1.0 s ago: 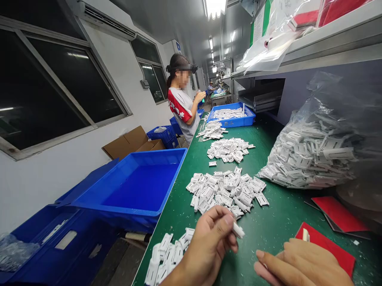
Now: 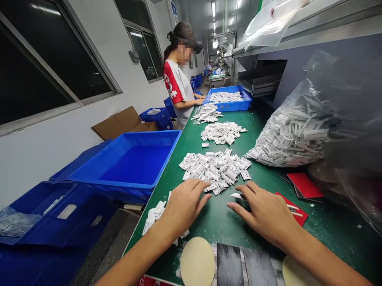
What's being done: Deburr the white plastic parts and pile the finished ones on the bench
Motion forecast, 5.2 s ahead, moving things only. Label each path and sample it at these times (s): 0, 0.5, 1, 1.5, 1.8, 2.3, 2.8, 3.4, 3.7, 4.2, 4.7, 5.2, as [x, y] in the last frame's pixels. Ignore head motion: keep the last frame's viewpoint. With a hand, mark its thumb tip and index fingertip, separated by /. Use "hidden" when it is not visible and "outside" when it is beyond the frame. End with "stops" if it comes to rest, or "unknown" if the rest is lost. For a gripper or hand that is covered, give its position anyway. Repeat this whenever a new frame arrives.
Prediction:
metal deburring blade tool: [239, 196] [252, 201] [256, 206] [250, 220] [250, 224] [269, 206] [270, 196] [244, 193] [247, 200] [247, 200] [247, 199] [247, 203]
white slotted plastic part: hidden hidden [231, 191] [231, 197] [233, 200] [243, 191] [242, 189] [232, 193] stops
left hand: [209, 195]/[211, 187] [222, 190]/[222, 187] [229, 206]/[235, 203] [226, 198]/[228, 194] [227, 202]/[230, 198] unknown
right hand: [231, 203]/[239, 195] [243, 193]/[243, 194] [235, 201]/[229, 198] [235, 204]/[230, 196] [237, 207]/[232, 205] [246, 194]/[243, 193] [244, 189]/[243, 186] [242, 195]/[242, 193] [236, 210]/[247, 202] [233, 210]/[254, 206] [233, 209]/[257, 208] [233, 209]/[256, 211]

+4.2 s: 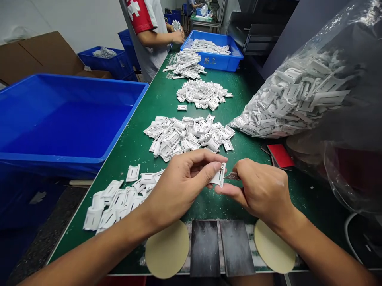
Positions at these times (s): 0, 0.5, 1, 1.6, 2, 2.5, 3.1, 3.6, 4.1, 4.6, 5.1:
metal deburring blade tool: [233, 176] [233, 175] [233, 180] [243, 183] [242, 177] [234, 181] [235, 179] [235, 182] [235, 183] [234, 185] [237, 177]
white slotted plastic part: [218, 174] [219, 174] [219, 173] [223, 162] [219, 171] [221, 180] [222, 180] [222, 181] [222, 181] [222, 179] [150, 132]
left hand: [224, 163]/[234, 159] [224, 163]/[232, 161] [224, 161]/[233, 160] [226, 164]/[227, 158] [224, 160]/[232, 158] [227, 164]/[233, 166] [228, 164]/[235, 166] [229, 164]/[236, 167] [228, 165]/[234, 167] [227, 164]/[233, 166] [157, 135]/[162, 127]
right hand: [216, 189]/[238, 181] [217, 189]/[241, 183] [217, 189]/[240, 187] [224, 177]/[227, 182] [228, 176]/[224, 168] [216, 194]/[236, 181] [218, 193]/[240, 182] [218, 190]/[242, 184] [219, 190]/[243, 187] [219, 190]/[244, 189] [222, 183]/[242, 182]

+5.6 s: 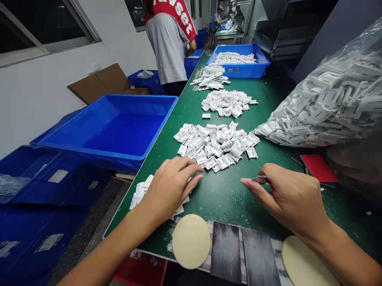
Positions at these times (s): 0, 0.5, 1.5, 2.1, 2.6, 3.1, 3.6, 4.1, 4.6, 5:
metal deburring blade tool: [261, 180] [265, 182] [251, 259] [284, 206] [284, 193] [273, 173] [252, 186] [252, 185] [253, 188] [262, 202]
white slotted plastic part: hidden hidden [217, 228] [251, 186] [252, 174] [227, 164] [237, 179] stops
left hand: [202, 177]/[204, 172] [211, 170]/[210, 166] [198, 226]/[213, 219] unknown
right hand: [245, 180]/[267, 188] [248, 177]/[250, 177] [230, 237]/[216, 230] [256, 193]/[243, 189] [258, 179]/[257, 202] [255, 178]/[251, 166] [241, 196]/[258, 191] [240, 196]/[259, 192] [241, 194]/[262, 197] [240, 204]/[256, 203]

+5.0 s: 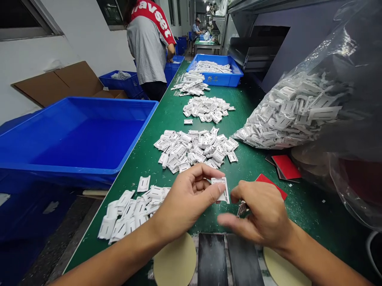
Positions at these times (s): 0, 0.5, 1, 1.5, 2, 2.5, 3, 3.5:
metal deburring blade tool: [242, 208] [250, 194] [238, 200] [238, 201] [237, 204] [241, 214] [240, 193] [237, 194]
white slotted plastic part: [220, 189] [221, 195] [224, 206] [225, 206] [224, 204] [210, 188] [175, 194] hidden
left hand: [228, 182]/[223, 178] [224, 176]/[229, 187] [231, 183]/[232, 204] [231, 184]/[234, 203] [230, 182]/[232, 204] [211, 160]/[215, 182] [172, 189]/[170, 197] [204, 183]/[199, 182]
right hand: [222, 214]/[237, 209] [231, 207]/[235, 199] [224, 220]/[236, 200] [225, 218]/[243, 207] [225, 216]/[245, 209] [229, 221]/[247, 219] [229, 202]/[242, 202] [223, 202]/[237, 200]

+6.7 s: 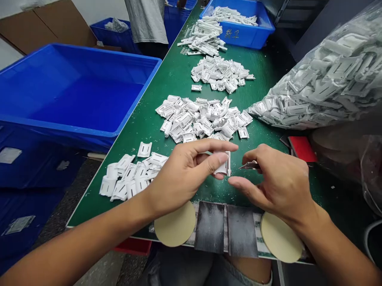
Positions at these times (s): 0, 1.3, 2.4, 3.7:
metal deburring blade tool: [249, 165] [240, 171] [240, 172] [257, 166]
left hand: [230, 153]/[238, 147] [231, 163]/[236, 155] [231, 162]/[234, 155] [235, 157]/[236, 148]
right hand: [227, 179]/[244, 166] [220, 183]/[253, 177] [220, 182]/[253, 179] [233, 181]/[236, 163]

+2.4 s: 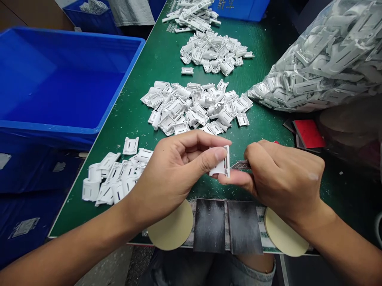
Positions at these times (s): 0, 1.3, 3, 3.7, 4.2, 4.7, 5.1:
metal deburring blade tool: [241, 165] [261, 159] [265, 195] [232, 159] [254, 161] [272, 191] [246, 218]
white slotted plastic part: [220, 161] [222, 159] [159, 110] hidden hidden hidden hidden
white slotted plastic part: hidden hidden hidden hidden hidden [237, 142] [228, 174]
left hand: [228, 155]/[233, 146] [233, 148]/[235, 137] [157, 73]/[173, 74] [181, 146]/[177, 141] [173, 126]/[173, 131] [251, 164]/[241, 174] [207, 189]/[222, 176]
right hand: [217, 179]/[256, 171] [232, 180]/[234, 155] [242, 215]/[264, 191] [220, 168]/[234, 146] [238, 150]/[248, 153] [242, 169]/[231, 142] [233, 184]/[221, 181]

